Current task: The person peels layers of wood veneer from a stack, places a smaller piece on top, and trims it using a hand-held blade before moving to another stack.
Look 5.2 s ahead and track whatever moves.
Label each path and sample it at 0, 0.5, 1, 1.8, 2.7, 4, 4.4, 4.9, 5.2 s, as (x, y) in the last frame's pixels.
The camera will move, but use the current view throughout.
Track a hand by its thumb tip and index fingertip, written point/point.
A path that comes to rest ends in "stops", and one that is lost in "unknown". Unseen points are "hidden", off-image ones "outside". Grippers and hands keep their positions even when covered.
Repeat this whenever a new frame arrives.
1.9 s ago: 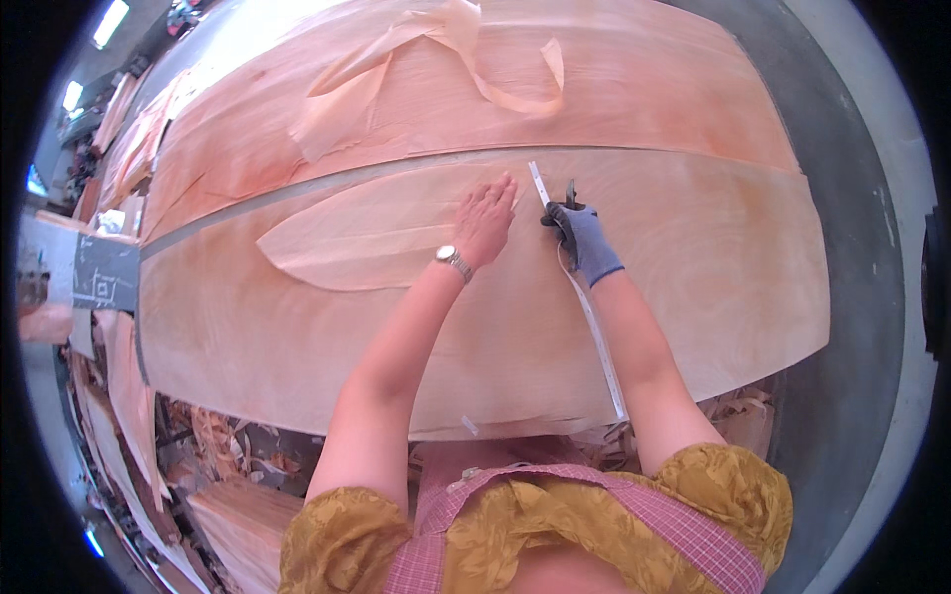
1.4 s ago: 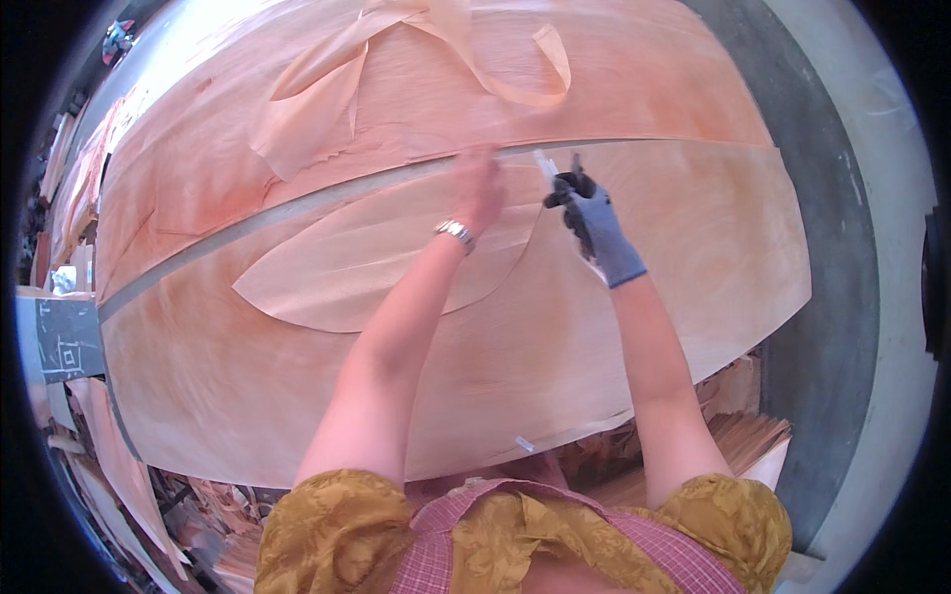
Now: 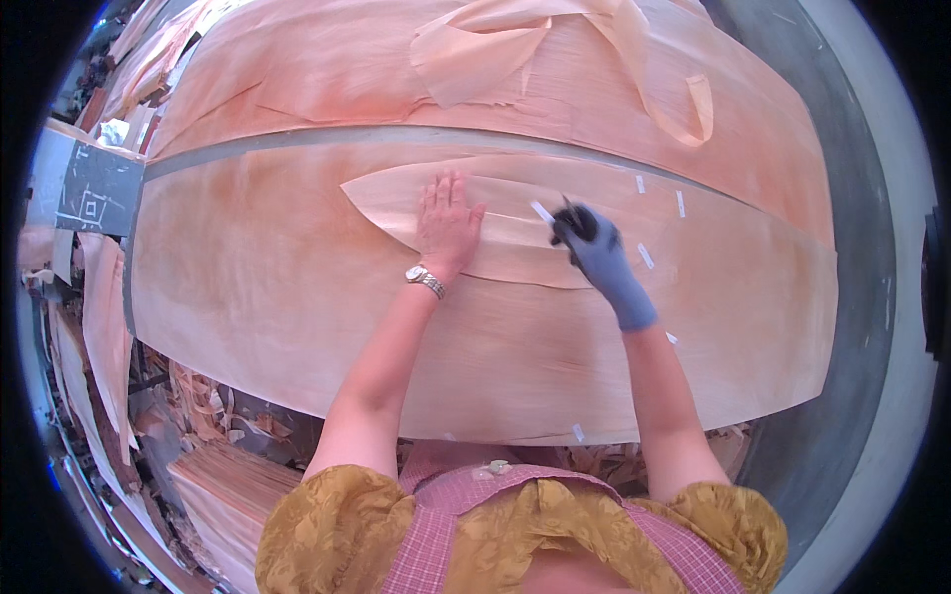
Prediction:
metal hand blade: (574, 223) (500, 150) (366, 167) (437, 292) (531, 327) (451, 392) (465, 516) (288, 577) (258, 550)
white tape strip: (553, 223) (559, 253) (505, 283) (411, 335) (485, 359) hidden hidden hidden hidden
left hand: (475, 204)/(464, 173) (459, 183)/(455, 163) (384, 203)/(341, 179) (383, 242)/(405, 223) (481, 294)/(511, 274) (566, 292)/(602, 265) (320, 353)/(324, 320) (282, 328)/(283, 304) (296, 299)/(309, 288)
right hand: (560, 225)/(559, 225) (494, 157)/(504, 155) (363, 177)/(377, 166) (417, 266)/(417, 275) (516, 300)/(511, 306) (438, 410)/(464, 387) (447, 524)/(458, 521) (292, 581)/(291, 587) (260, 553)/(257, 551)

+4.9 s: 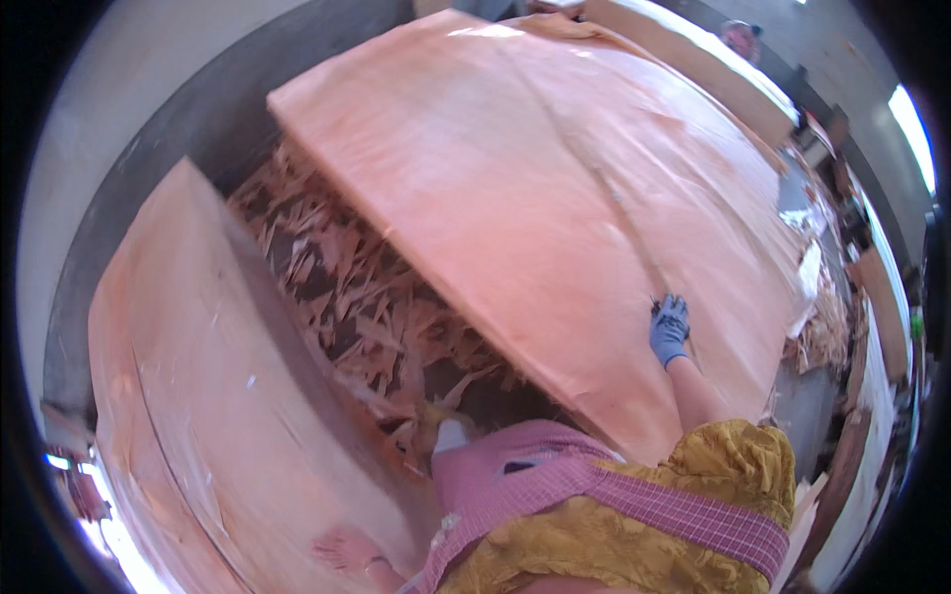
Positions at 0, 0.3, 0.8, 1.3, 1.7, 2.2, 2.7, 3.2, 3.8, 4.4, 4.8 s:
large pale veneer sheet: (230, 416) (230, 416) (230, 416) (230, 416) (230, 416) (230, 416) outside outside outside outside outside
metal hand blade: (660, 312) (685, 360) (693, 399) (695, 524) outside hidden hidden hidden hidden outside outside
long bamboo stick: (602, 186) (609, 200) (684, 365) outside outside outside outside outside outside outside hidden
left hand: (332, 537)/(314, 544) (305, 537)/(286, 530) (519, 525)/(510, 514) (646, 591)/(655, 585) outside outside outside outside outside (613, 558)/(603, 556) outside
right hand: (657, 304)/(669, 295) (683, 356)/(690, 357) (692, 405)/(699, 396) (669, 549)/(655, 548) outside outside outside outside outside outside outside

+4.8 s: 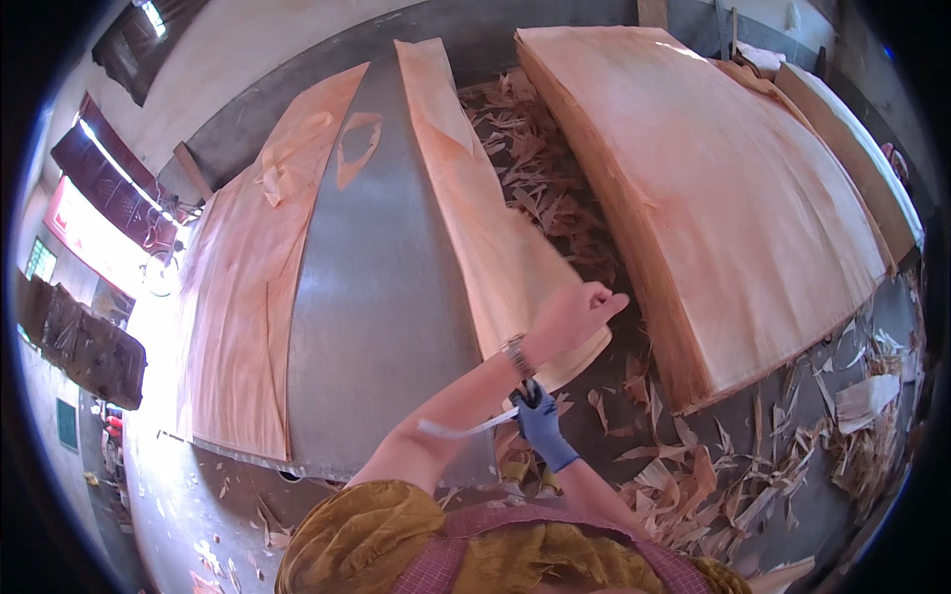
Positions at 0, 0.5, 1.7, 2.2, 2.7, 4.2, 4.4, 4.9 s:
large pale veneer sheet: (483, 223) (605, 226) (778, 166) (780, 178) (767, 195) (761, 244) (763, 261) (770, 266)
metal hand blade: (528, 394) (754, 363) (879, 258) (870, 276) (854, 291) (849, 308) stops
white tape strip: (467, 431) (478, 517) (739, 432) (743, 431) (737, 435) (745, 437) (738, 446) (710, 464)
left hand: (619, 304)/(602, 306) (528, 390)/(507, 398) (702, 325)/(705, 330) (711, 343)/(712, 348) (709, 359)/(705, 365) (708, 377)/(706, 383) (704, 382)/(703, 387) (680, 396)/(679, 399)
right hand: (515, 394)/(520, 386) (759, 331)/(753, 333) (873, 240)/(867, 242) (867, 259)/(862, 260) (851, 284)/(849, 280) (845, 302)/(847, 294) stops

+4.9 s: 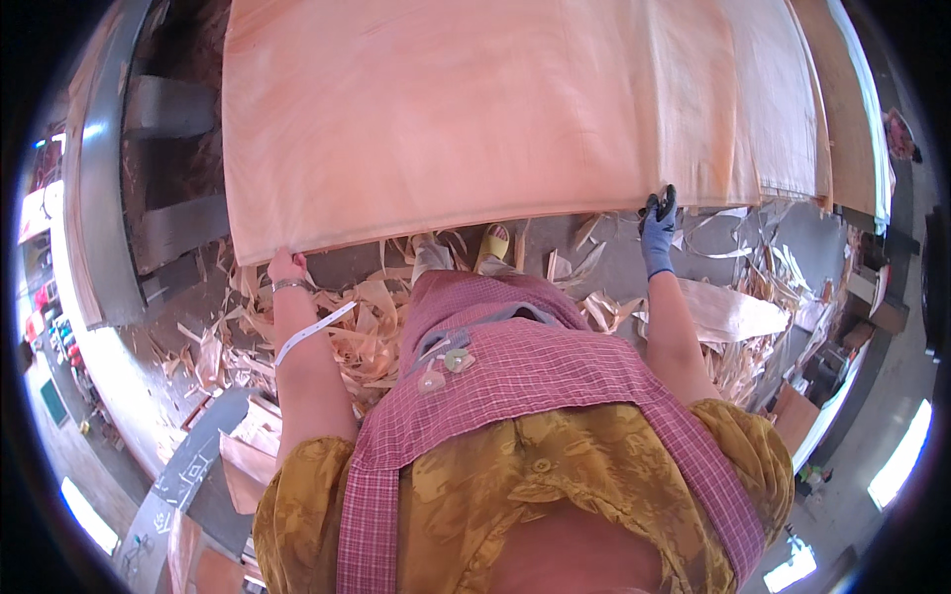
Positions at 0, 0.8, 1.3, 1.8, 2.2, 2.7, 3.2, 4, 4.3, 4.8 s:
large pale veneer sheet: (461, 82) (489, 32) (497, 28) (493, 31) (426, 70) (388, 57) (408, 39) (140, 51) stops
metal hand blade: (657, 208) hidden hidden hidden hidden (552, 197) (566, 197) (389, 215) (255, 247) (131, 266)
white tape strip: (315, 328) (351, 365) (359, 336) (364, 343) (372, 350) (374, 351) (387, 322) (294, 411) (237, 415) (158, 397)
long bamboo stick: hidden (671, 203) (713, 227) (776, 231) (755, 101) outside outside (261, 5) (194, 176) (62, 217)
left hand: (282, 245)/(284, 246) (406, 219)/(385, 184) (417, 217)/(399, 181) (408, 214)/(391, 187) (308, 252)/(307, 252) (301, 243)/(303, 253) (316, 230)/(323, 234) (273, 290)/(260, 274) (208, 320)/(206, 309) (131, 319)/(130, 310)
right hand: (651, 196)/(668, 185) (649, 213)/(668, 209) (683, 303)/(686, 311) (750, 343)/(751, 351) (744, 256)/(745, 253) (533, 165)/(543, 177) (540, 161)/(552, 172) (364, 183)/(378, 192) (234, 221)/(246, 226) (119, 255)/(126, 258)

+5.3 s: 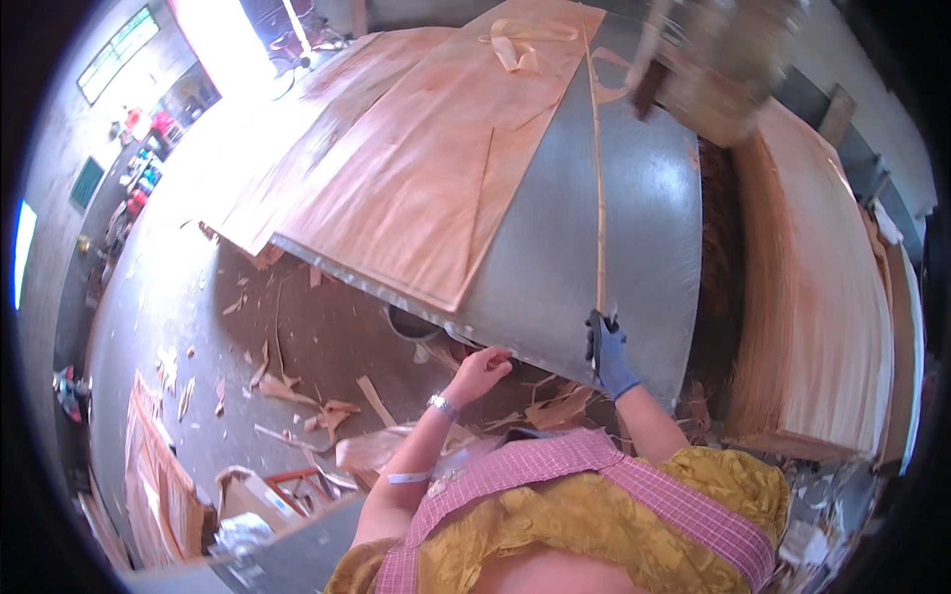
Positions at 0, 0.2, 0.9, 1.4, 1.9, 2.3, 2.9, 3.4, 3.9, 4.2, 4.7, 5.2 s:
torn reddish veneer sheet: (423, 156) (423, 156) (423, 156) (423, 170) (425, 174) (429, 180) (441, 189) (450, 185) (453, 176) stops
metal hand blade: (597, 342) (583, 362) (601, 313) (496, 225) (470, 205) (509, 185) (538, 167) (558, 127) stops
white tape strip: (412, 477) (371, 445) (415, 369) (376, 363) (305, 307) (329, 299) (419, 252) (442, 230) (477, 207) (462, 191) (450, 195) (441, 216)
long bamboo stick: (599, 178) (633, 189) (653, 191) (667, 172) stops
left hand: (506, 366)/(506, 355) (466, 351)/(467, 342) (467, 274)/(450, 264) (431, 250)/(428, 254) (408, 246)/(414, 250) (428, 228)/(427, 227) (506, 184)/(503, 162) (527, 162)/(517, 141) (530, 134)/(524, 132) (514, 111)/(513, 117) (515, 124)/(507, 115) (522, 158)/(503, 137)
right hand: (594, 315)/(590, 325) (585, 334)/(582, 345) (590, 304)/(601, 304) (487, 200)/(485, 205) (468, 177)/(466, 187) (490, 178)/(497, 182) (523, 153)/(533, 150) (546, 124)/(558, 133) (542, 113)/(547, 119) (549, 103)/(549, 111) (547, 116)/(556, 122) (547, 126)/(560, 133)

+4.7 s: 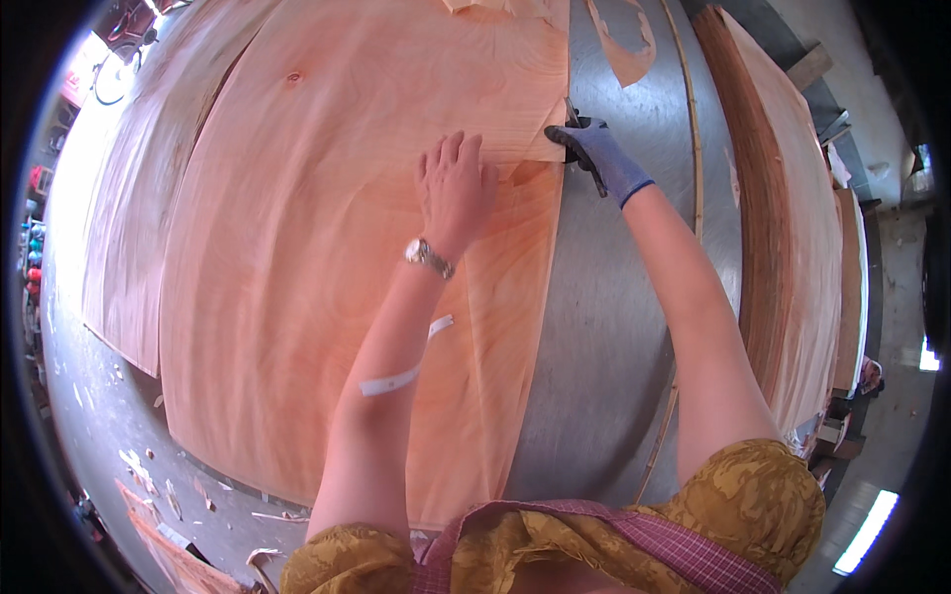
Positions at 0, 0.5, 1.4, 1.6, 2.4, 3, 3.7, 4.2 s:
torn reddish veneer sheet: (357, 223) (355, 233) (357, 231) (356, 234) (354, 239) (352, 245) (330, 289) (330, 289)
metal hand blade: (585, 151) (566, 141) (562, 170) (553, 179) (541, 174) (566, 216) (516, 301) (462, 366)
white tape strip: (407, 374) (416, 435) (421, 400) (413, 403) (404, 459) (418, 441) (417, 414) (408, 446)
left hand: (493, 167)/(471, 138) (515, 244)/(470, 196) (500, 194)/(469, 155) (487, 195)/(464, 156) (489, 233)/(480, 204) (449, 219)/(451, 198) (358, 214)/(391, 185) (363, 197)/(404, 163)
right hand: (548, 129)/(560, 136) (542, 141)/(562, 152) (541, 116)/(533, 136) (548, 121)/(533, 139) (510, 146)/(521, 159) (525, 193)/(537, 195) (490, 337)/(512, 281) (463, 402)/(451, 378)

